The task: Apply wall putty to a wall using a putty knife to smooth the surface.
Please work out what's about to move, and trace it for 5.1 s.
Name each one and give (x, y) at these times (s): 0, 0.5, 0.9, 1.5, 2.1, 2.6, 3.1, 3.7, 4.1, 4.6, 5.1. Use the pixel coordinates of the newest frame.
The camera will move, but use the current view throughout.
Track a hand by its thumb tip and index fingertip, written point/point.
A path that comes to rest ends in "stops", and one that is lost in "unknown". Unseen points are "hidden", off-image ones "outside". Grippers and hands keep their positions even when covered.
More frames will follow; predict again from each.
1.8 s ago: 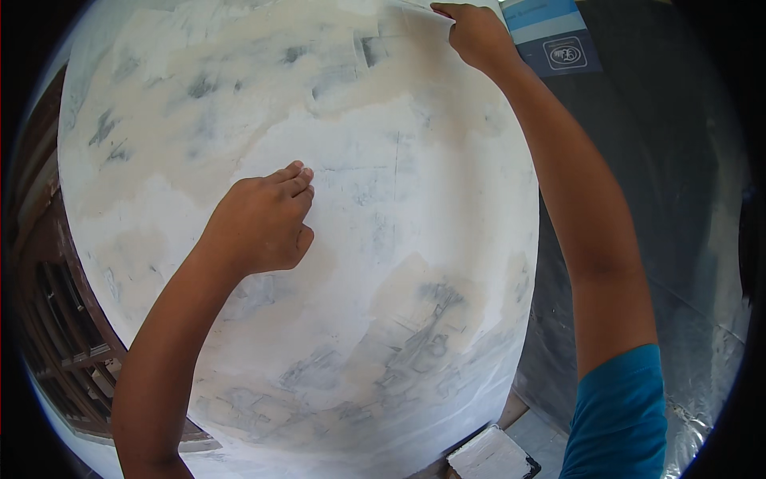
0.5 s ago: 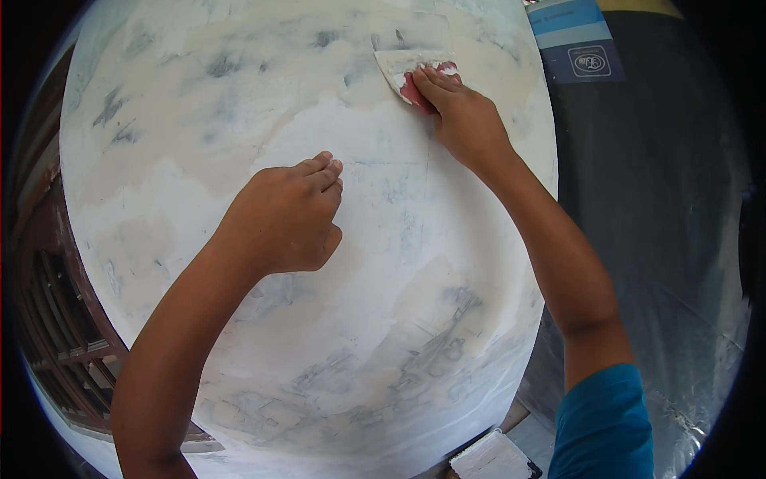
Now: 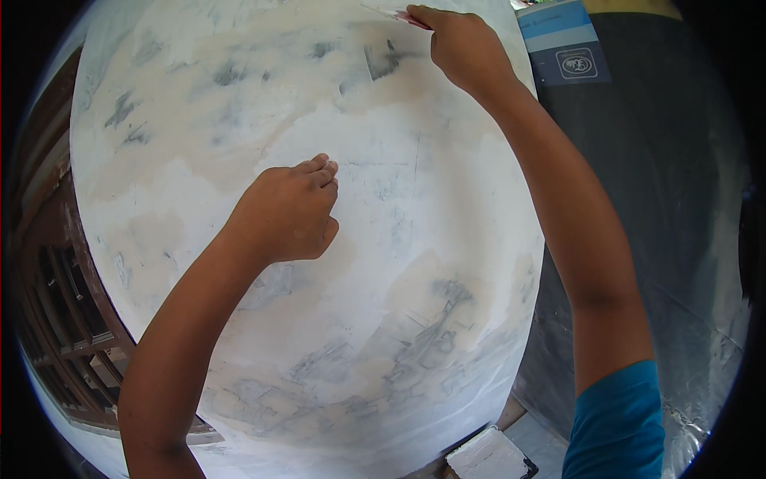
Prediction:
red putty knife: (402, 17) (432, 52) (419, 106) (412, 128) (389, 97) (425, 134) (419, 87) (408, 103) (400, 86) (379, 57) (428, 19)
right hand: (447, 36)/(419, 14) (467, 71)/(444, 48) (455, 114)/(435, 92) (445, 137)/(420, 112) (430, 88)/(401, 71) (457, 146)/(430, 124) (446, 103)/(424, 84) (447, 98)/(419, 85) (431, 105)/(404, 81) (422, 70)/(391, 47) (450, 38)/(430, 15)

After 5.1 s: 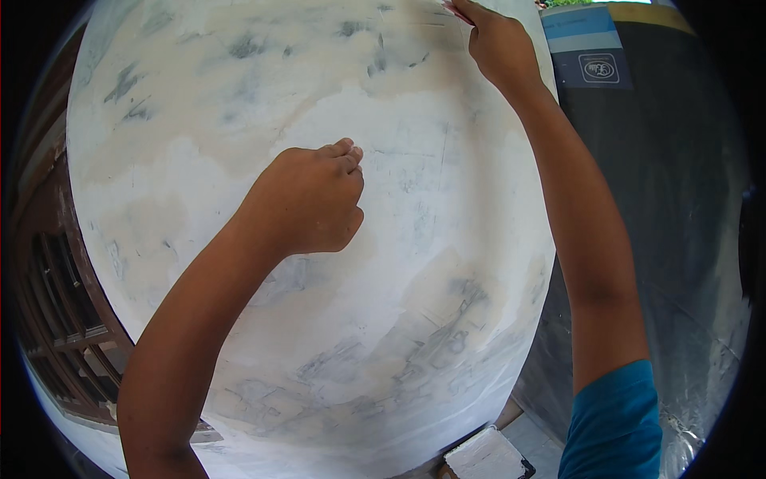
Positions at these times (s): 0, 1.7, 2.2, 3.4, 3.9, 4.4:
red putty knife: (454, 8) (482, 470) outside (502, 444) (478, 463) (480, 471)
left hand: (330, 199)/(341, 174) outside/(388, 477) outside outside unknown
right hand: (475, 29)/(455, 5) (494, 475)/(493, 465) outside/(521, 474) (501, 444)/(501, 442) (486, 465)/(480, 462) (481, 467)/(483, 467)

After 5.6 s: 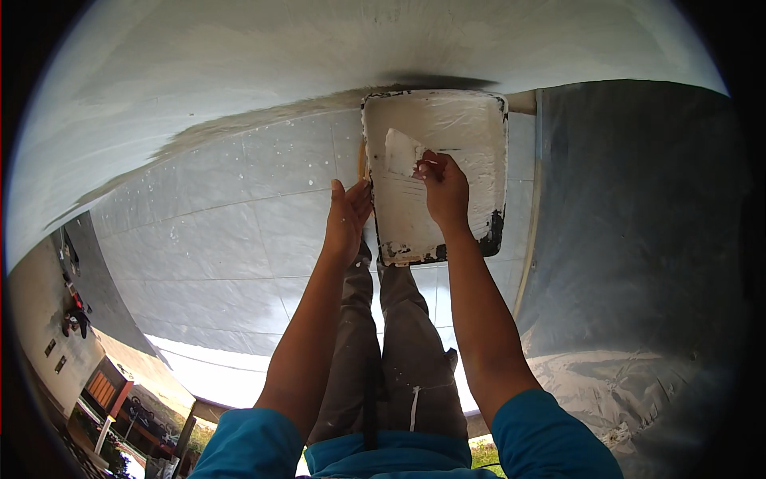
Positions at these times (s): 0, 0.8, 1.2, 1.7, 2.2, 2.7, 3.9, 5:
red putty knife: (408, 156) (421, 158) (431, 168) (478, 199) (503, 196) (500, 203) hidden hidden
right hand: (420, 164)/(423, 157) (434, 166)/(437, 160) (444, 177)/(445, 162) (496, 220)/(494, 179) (518, 225)/(521, 196) (533, 241)/(537, 197) unknown

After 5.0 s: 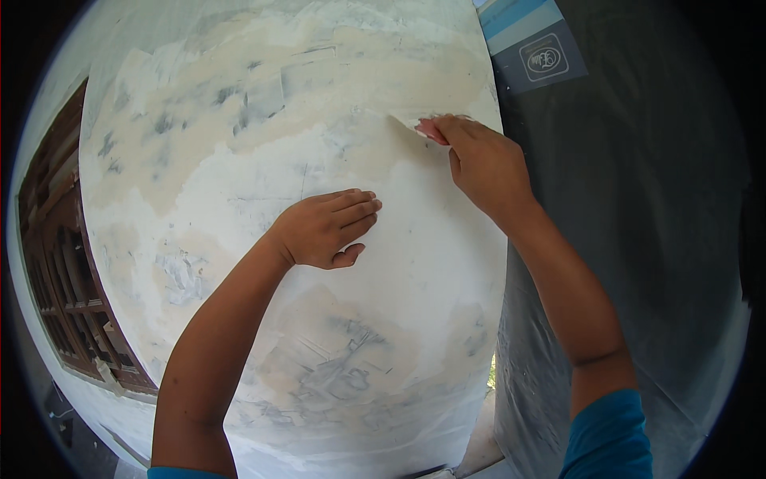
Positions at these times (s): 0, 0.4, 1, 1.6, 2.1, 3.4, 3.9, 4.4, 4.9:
red putty knife: (424, 128) (446, 167) (407, 153) (343, 51) (340, 61) (331, 80) (396, 158) (464, 101) (446, 113)
left hand: (357, 240)/(367, 219) (354, 240)/(370, 217) (359, 238)/(369, 218) (359, 241)/(374, 217) (362, 243)/(375, 219) (332, 245)/(344, 218) (331, 245)/(343, 217) (323, 246)/(341, 217) (322, 244)/(344, 214)
right hand: (455, 140)/(445, 119) (464, 191)/(450, 166) (429, 169)/(412, 145) (383, 62)/(363, 48) (381, 65)/(364, 58) (366, 79)/(351, 70) (433, 170)/(408, 154) (478, 123)/(470, 106) (466, 133)/(451, 110)

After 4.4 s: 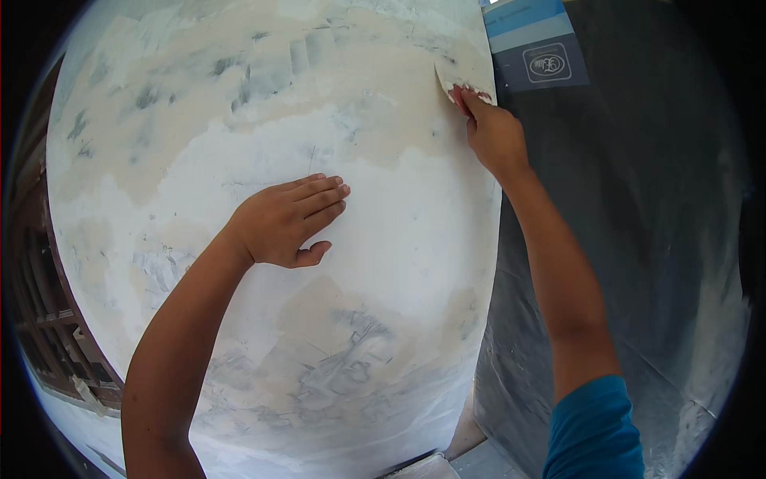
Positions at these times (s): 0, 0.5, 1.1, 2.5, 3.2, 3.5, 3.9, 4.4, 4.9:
red putty knife: (460, 92) (446, 103) (415, 183) (455, 292) (487, 130) (469, 215) (480, 216) (482, 228) (469, 224)
left hand: (320, 236)/(340, 205) (320, 234)/(343, 201) (313, 235)/(333, 204) (305, 236)/(328, 204) stops
right hand: (472, 114)/(464, 98) (465, 123)/(452, 100) (429, 212)/(415, 191) (477, 304)/(467, 280) (501, 167)/(496, 147) (495, 211)/(484, 199) (495, 221)/(482, 206) (503, 239)/(493, 217) (485, 240)/(477, 214)

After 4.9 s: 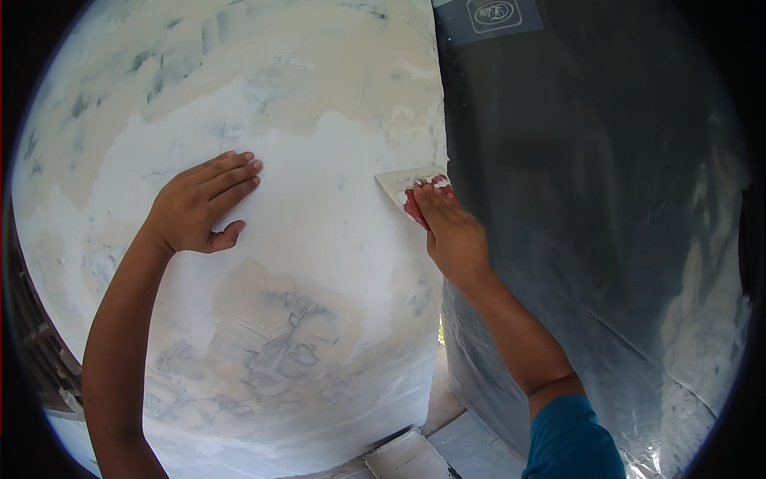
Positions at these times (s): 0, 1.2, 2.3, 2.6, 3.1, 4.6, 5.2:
red putty knife: (414, 192) (477, 148) (471, 88) (470, 152) (464, 258) outside (417, 463)
left hand: (232, 214)/(252, 180) (242, 217)/(256, 180) (245, 212)/(256, 180) (241, 212)/(252, 180) (244, 216)/(251, 183) outside outside
right hand: (434, 208)/(422, 180) (489, 169)/(484, 154) (482, 107)/(477, 96) (487, 164)/(479, 151) (482, 270)/(470, 257) outside (422, 468)/(417, 462)

